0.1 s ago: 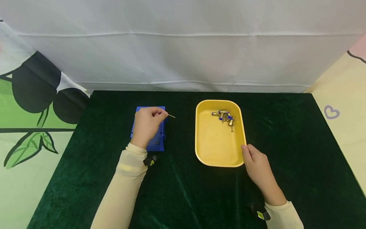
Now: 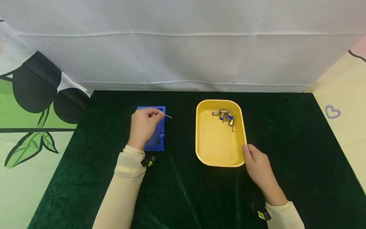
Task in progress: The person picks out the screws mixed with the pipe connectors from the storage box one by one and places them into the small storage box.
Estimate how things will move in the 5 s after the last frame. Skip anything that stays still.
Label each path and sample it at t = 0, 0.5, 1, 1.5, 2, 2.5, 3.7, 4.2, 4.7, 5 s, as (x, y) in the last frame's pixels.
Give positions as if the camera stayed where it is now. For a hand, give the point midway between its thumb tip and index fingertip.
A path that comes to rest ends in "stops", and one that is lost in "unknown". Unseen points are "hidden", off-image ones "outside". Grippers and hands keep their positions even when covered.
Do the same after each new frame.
thin silver screw: (168, 116) (156, 119) (155, 125) (154, 130) hidden hidden (158, 145) stops
left hand: (158, 114) (145, 118) (145, 122) (145, 126) (149, 128) (168, 123) (222, 115) (229, 116) (229, 121) (226, 127)

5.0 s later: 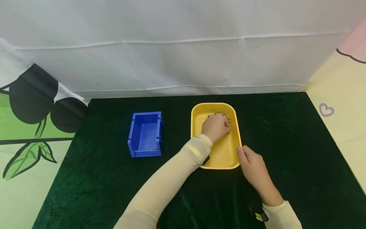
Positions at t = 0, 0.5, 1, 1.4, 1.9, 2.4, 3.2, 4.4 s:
left hand: (222, 129) (223, 130) (221, 131) (221, 132) (222, 131) (223, 133) (218, 126) (187, 125)

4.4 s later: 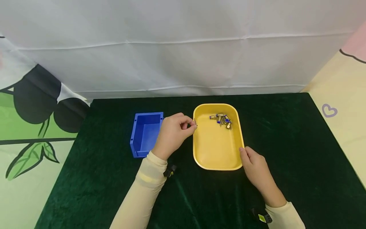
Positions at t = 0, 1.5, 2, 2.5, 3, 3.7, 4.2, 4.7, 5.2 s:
thin silver screw: (196, 125) (156, 124) (155, 126) (156, 130) (156, 137) stops
left hand: (189, 126) (152, 127) (151, 128) (150, 130) (151, 129) (175, 123) (194, 121) (212, 120) (212, 119)

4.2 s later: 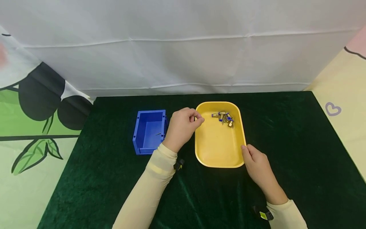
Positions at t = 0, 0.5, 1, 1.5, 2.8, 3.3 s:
left hand: (196, 119) (214, 118) (213, 117) (215, 119) stops

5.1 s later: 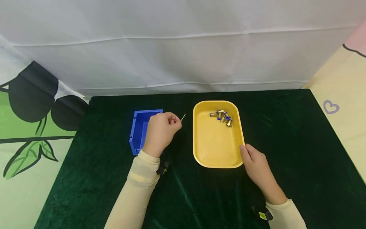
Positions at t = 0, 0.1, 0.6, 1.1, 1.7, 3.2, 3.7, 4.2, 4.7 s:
thin silver screw: (183, 118) (181, 118) (164, 120) (151, 124) (150, 128) hidden hidden (157, 146) (157, 146)
left hand: (174, 122) (171, 123) (156, 125) (142, 129) (142, 133) (173, 120) (188, 118) (197, 114) (201, 107)

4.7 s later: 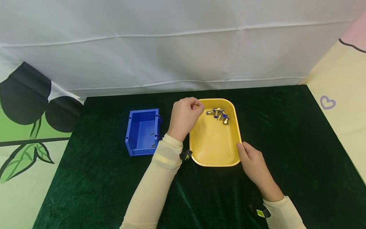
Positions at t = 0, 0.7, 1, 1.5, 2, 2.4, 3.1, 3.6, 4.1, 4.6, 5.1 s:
left hand: (197, 106) (205, 105) (209, 106) (213, 113) (211, 113) (210, 113) (211, 115) (203, 115) (203, 115) (198, 115) (193, 118)

